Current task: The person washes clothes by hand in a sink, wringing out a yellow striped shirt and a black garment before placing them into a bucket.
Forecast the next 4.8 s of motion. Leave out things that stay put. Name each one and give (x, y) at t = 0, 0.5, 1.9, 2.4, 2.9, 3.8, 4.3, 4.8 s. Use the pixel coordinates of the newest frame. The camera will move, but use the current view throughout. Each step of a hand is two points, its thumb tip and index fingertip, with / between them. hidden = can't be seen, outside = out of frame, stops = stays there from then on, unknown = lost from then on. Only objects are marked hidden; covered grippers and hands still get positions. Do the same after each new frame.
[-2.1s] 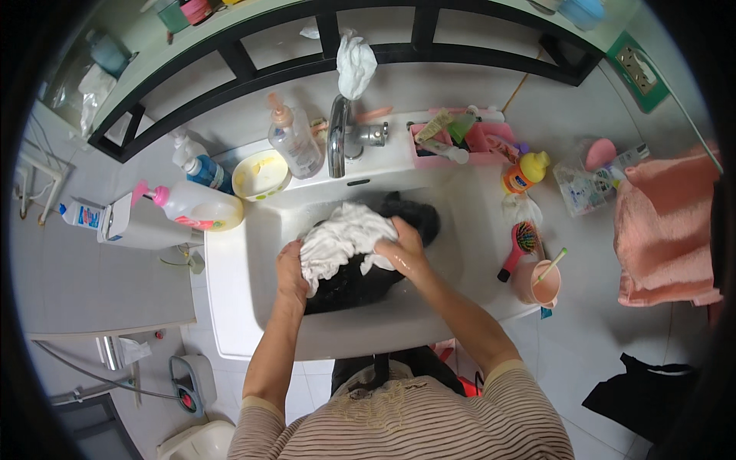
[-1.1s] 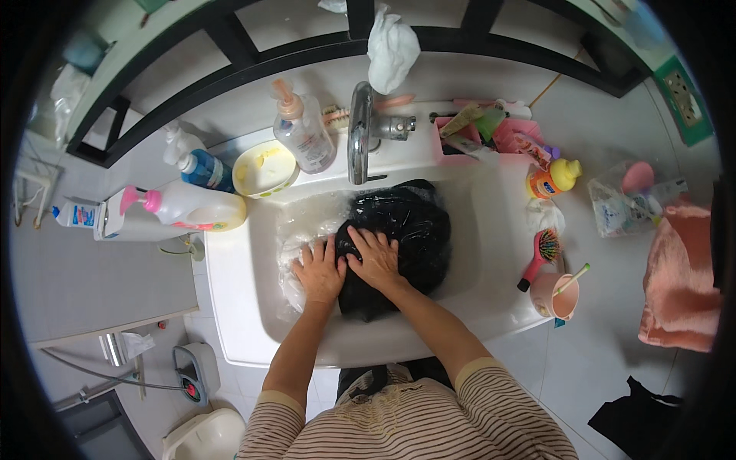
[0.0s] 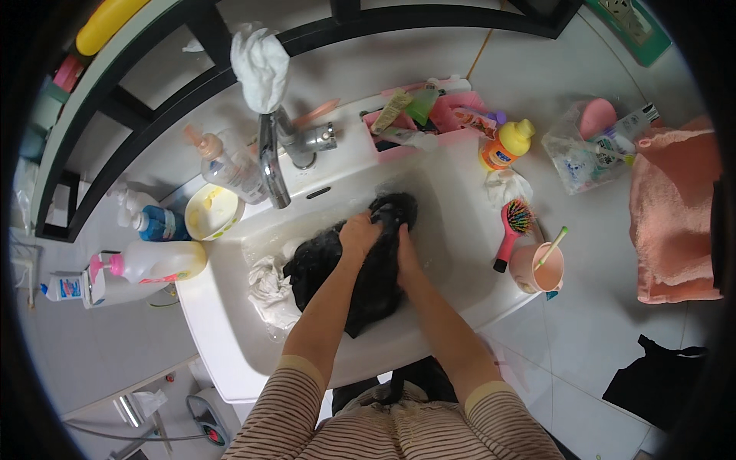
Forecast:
black and white garment: (345, 267) (316, 283) (304, 276) (310, 273) (313, 270) (328, 271) (369, 257) (373, 257)
left hand: (384, 224)/(373, 213) (257, 284)/(245, 275) (331, 287)/(318, 277) (337, 292)/(321, 273) (322, 231)/(311, 227) (254, 274)/(264, 258) (313, 273)/(302, 263) (359, 242)/(348, 238)
right hand: (403, 225)/(393, 233) (286, 294)/(287, 271) (331, 266)/(334, 259) (334, 286)/(336, 272) (346, 230)/(350, 226) (382, 253)/(392, 241) (428, 245)/(438, 235) (357, 219)/(348, 222)

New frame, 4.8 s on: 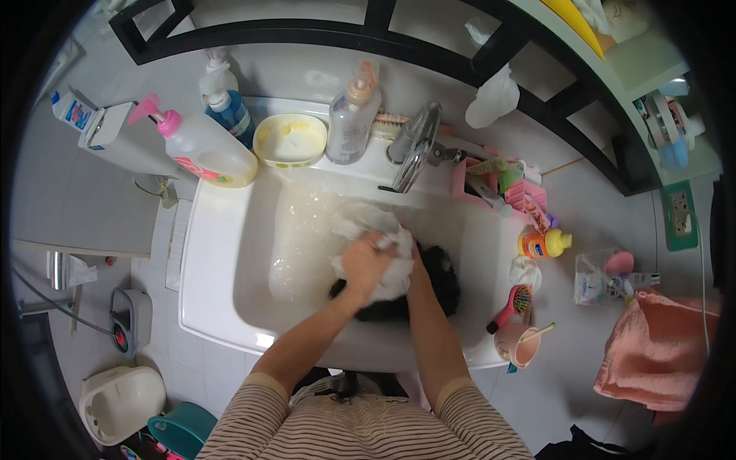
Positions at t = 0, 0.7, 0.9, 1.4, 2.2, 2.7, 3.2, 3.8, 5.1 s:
black and white garment: (393, 267) (379, 265) (372, 267) (370, 267) (393, 271) (368, 257) (388, 267) stops
left hand: (394, 248)/(385, 239) (332, 263)/(326, 232) (332, 267)/(336, 237) (343, 264)/(342, 242) (278, 184)/(284, 189) (284, 247)/(266, 230) (383, 256)/(387, 235) (350, 240)/(345, 210) (312, 206)/(296, 200)
right hand: (398, 227)/(384, 224) (352, 254)/(363, 224) (343, 256)/(349, 235) (383, 234)/(386, 224) (444, 279)/(450, 266) (406, 259)/(420, 233) (370, 245)/(360, 242) (377, 230)/(361, 232) (379, 258)/(371, 257)

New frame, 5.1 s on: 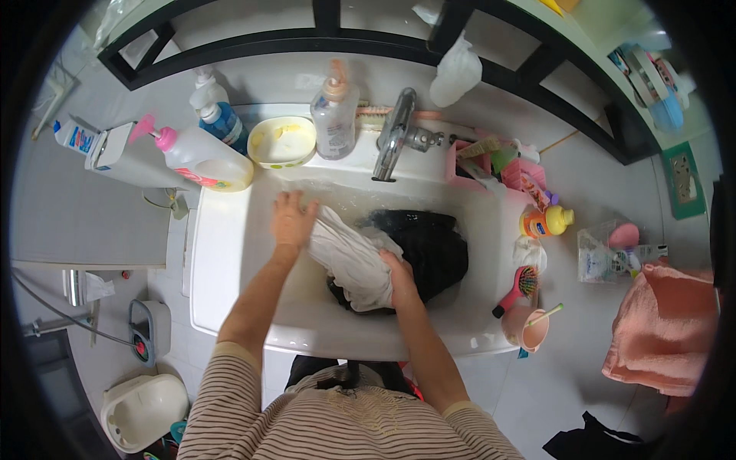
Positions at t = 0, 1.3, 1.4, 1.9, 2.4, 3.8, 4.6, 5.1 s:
black and white garment: (389, 255) (406, 256) (400, 255) (383, 248) (375, 246) (392, 246) (357, 242) (360, 234)
left hand: (316, 204)/(300, 199) (429, 285)/(425, 268) (410, 263)/(401, 249) (332, 233)/(316, 210) (312, 224)/(314, 196) (312, 243)/(328, 178) (356, 260)/(343, 231) (361, 262)/(352, 220)
right hand: (384, 249)/(377, 249) (405, 239)/(391, 230) (400, 241)/(385, 230) (348, 285)/(347, 253) (381, 306)/(397, 248) (410, 225)/(448, 174) (364, 234)/(365, 225) (375, 238)/(376, 222)

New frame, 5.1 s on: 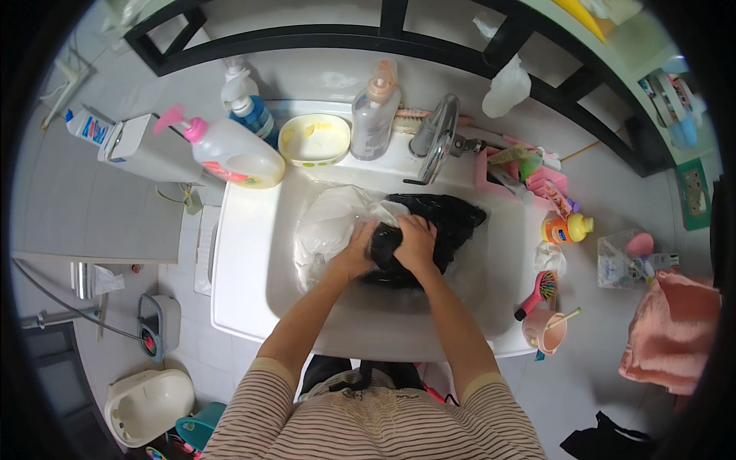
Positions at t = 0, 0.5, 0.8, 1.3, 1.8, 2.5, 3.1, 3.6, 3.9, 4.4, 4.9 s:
black and white garment: (383, 236) (457, 248) (481, 222) (399, 250) (390, 254) (425, 264) (392, 227) (371, 280) (375, 277) (363, 273) (366, 261)
left hand: (384, 264)/(374, 222) (411, 256)/(399, 197) (365, 225)/(368, 218) (384, 256)/(384, 226) (384, 234)/(378, 223) (431, 239)/(428, 205) (427, 306)/(352, 152) (361, 256)/(388, 260) (353, 270)/(386, 269) (405, 287)/(401, 257) (378, 268)/(381, 250)
right hand: (399, 240)/(399, 224) (542, 218)/(533, 201) (608, 213)/(597, 197) (410, 259)/(412, 239) (405, 230)/(407, 221) (460, 244)/(473, 227) (425, 181)/(437, 143) (422, 242)/(401, 188) (422, 240)/(412, 206) (377, 242)/(379, 238) (408, 217)/(408, 206)

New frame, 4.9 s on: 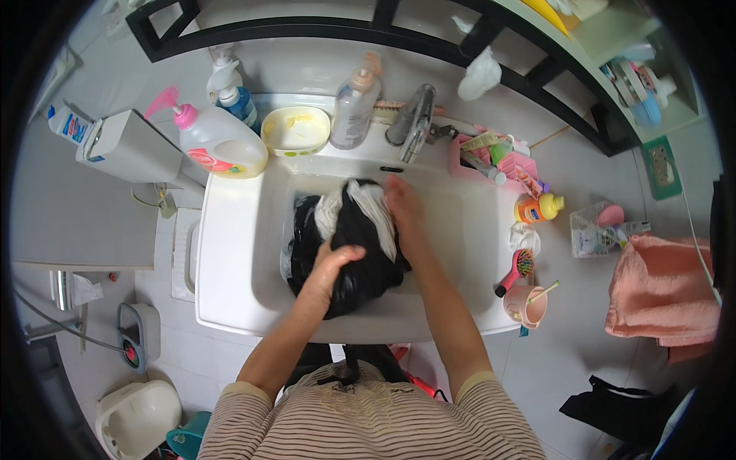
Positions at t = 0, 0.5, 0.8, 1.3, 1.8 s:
black and white garment: (347, 244) (310, 210) (351, 257) (359, 248) (365, 234)
left hand: (360, 248)/(361, 233) (244, 215)/(283, 175) (316, 312)/(337, 269) (295, 298)/(305, 285) (279, 243)/(292, 237)
right hand: (386, 198)/(385, 189) (409, 259)/(336, 238) (394, 214)/(349, 203) (445, 214)/(415, 188) (437, 221)/(409, 195)

